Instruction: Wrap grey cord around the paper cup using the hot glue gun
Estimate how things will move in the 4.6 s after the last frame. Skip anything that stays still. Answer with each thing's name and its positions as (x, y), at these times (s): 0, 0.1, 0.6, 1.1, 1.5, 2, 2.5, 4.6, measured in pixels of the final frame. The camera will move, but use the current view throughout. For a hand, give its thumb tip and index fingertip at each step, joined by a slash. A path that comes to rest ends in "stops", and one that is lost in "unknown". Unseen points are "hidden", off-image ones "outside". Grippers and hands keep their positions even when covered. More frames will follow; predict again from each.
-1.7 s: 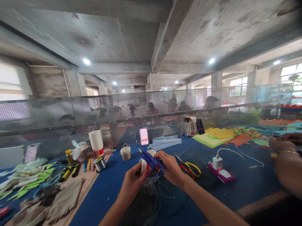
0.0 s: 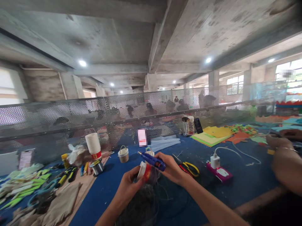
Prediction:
red and white paper cup wrapped with grey cord: (147, 173) (147, 173) (147, 173) (143, 164) (144, 165) (142, 163) (143, 165) (148, 171)
blue hot glue gun: (153, 161) (154, 161) (155, 158) (160, 154) (161, 154) (159, 156) (162, 153) hidden
left hand: (140, 177)/(142, 174) (139, 177)/(141, 174) (138, 178)/(140, 174) (135, 170)/(134, 164) (135, 171)/(135, 164) (129, 166)/(131, 162) (134, 168)/(135, 167) (137, 174)/(138, 176)
right hand: (147, 167)/(145, 165) (147, 167)/(146, 165) (145, 165)/(147, 163) (143, 168)/(146, 160) (143, 170)/(145, 158) (143, 169)/(147, 163) (147, 161)/(150, 161) unknown

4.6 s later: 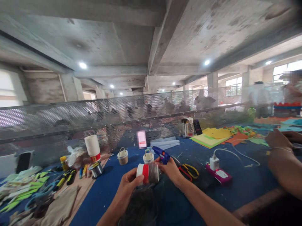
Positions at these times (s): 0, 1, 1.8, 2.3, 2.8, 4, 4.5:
red and white paper cup wrapped with grey cord: (147, 173) (146, 173) (140, 169) (132, 160) stops
blue hot glue gun: hidden (162, 154) (162, 154) (156, 162) (153, 166) stops
left hand: (136, 176)/(137, 178) (131, 173)/(134, 175) (128, 170)/(130, 171) (122, 166)/(123, 167) (124, 167)/(124, 165) stops

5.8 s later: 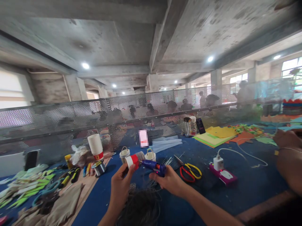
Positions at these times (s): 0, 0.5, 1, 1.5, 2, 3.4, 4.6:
red and white paper cup wrapped with grey cord: (134, 159) (135, 160) (137, 161) (137, 161) (139, 163) (140, 166) (132, 169)
blue hot glue gun: (154, 166) (155, 166) (156, 164) (156, 163) (159, 160) (192, 172) (190, 175)
left hand: (126, 167)/(127, 167) (127, 167)/(128, 166) (129, 168)/(130, 163) (131, 169)/(131, 165) (132, 170)/(132, 172) (131, 171)/(130, 168) (122, 172)/(121, 171)
right hand: (141, 176)/(146, 180) (142, 175)/(147, 180) (143, 173)/(145, 178) (143, 172)/(144, 176) (145, 167)/(145, 172) (173, 188)/(167, 177) (171, 192)/(166, 179)

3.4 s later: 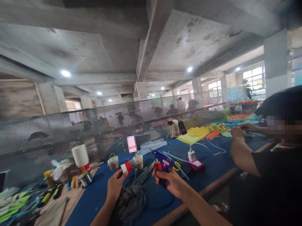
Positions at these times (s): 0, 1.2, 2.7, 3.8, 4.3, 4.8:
red and white paper cup wrapped with grey cord: (127, 167) (120, 172) stops
blue hot glue gun: (163, 161) (162, 163) (154, 172) (146, 165) (146, 164) (154, 166)
long translucent glue stick: (178, 167) (178, 167) (178, 167) (175, 164) (172, 168) (182, 192)
left hand: (119, 172)/(118, 170) (110, 175)/(110, 175) (147, 182)/(147, 176) (140, 171)/(137, 170) (141, 170)/(137, 169) (147, 172)/(144, 169)
right hand: (149, 174)/(146, 168) (148, 177)/(146, 169) (142, 187)/(145, 163) (173, 163)/(171, 163) (178, 176)/(176, 176) (164, 185)/(159, 177)

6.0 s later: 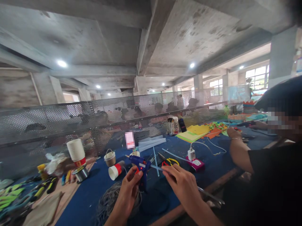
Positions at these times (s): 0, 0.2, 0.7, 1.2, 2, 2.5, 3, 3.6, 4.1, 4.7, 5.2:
long translucent glue stick: (184, 183) (185, 183) (186, 183) (188, 187) (185, 190) (184, 190) (184, 190) (184, 191) (184, 191) (186, 193) (186, 193)
left hand: (133, 172)/(129, 168) (133, 172)/(128, 168) (133, 172)/(128, 168) (135, 172)/(134, 167) (138, 174)/(135, 170) (137, 174)/(135, 171) (137, 175)/(136, 171) (139, 176)/(137, 172) stops
right hand: (158, 173)/(154, 170) (157, 173)/(153, 170) (157, 173)/(155, 172) (156, 173)/(155, 176) (155, 172)/(153, 181) (154, 174)/(153, 182) (153, 177)/(153, 175) (153, 175)/(155, 183) stops

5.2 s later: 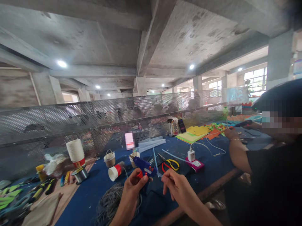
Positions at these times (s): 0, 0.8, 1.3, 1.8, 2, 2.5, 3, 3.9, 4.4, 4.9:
blue hot glue gun: (145, 166) (144, 166) (143, 165) (142, 164) (142, 165) (141, 165) (138, 164) (140, 161) (144, 154) (144, 151)
long translucent glue stick: (186, 194) (185, 191) (183, 189) (182, 187) (182, 188) (180, 186) (176, 177) (177, 165) (175, 176) (178, 162)
left hand: (141, 177)/(138, 174) (139, 175)/(135, 173) (139, 174)/(135, 172) (139, 173)/(135, 172) (137, 173)/(135, 171) (137, 174)/(134, 172) (131, 171)/(130, 169) (134, 167)/(137, 165) (117, 168)/(116, 167) (107, 170)/(106, 177)
right hand: (155, 177)/(156, 185) (155, 176)/(155, 181) (154, 176)/(155, 179) (153, 174)/(154, 180) (151, 175)/(152, 173) (151, 171)/(150, 178) (147, 184)/(144, 185) (132, 173)/(130, 164) (132, 161)/(129, 160) (132, 161)/(130, 159)

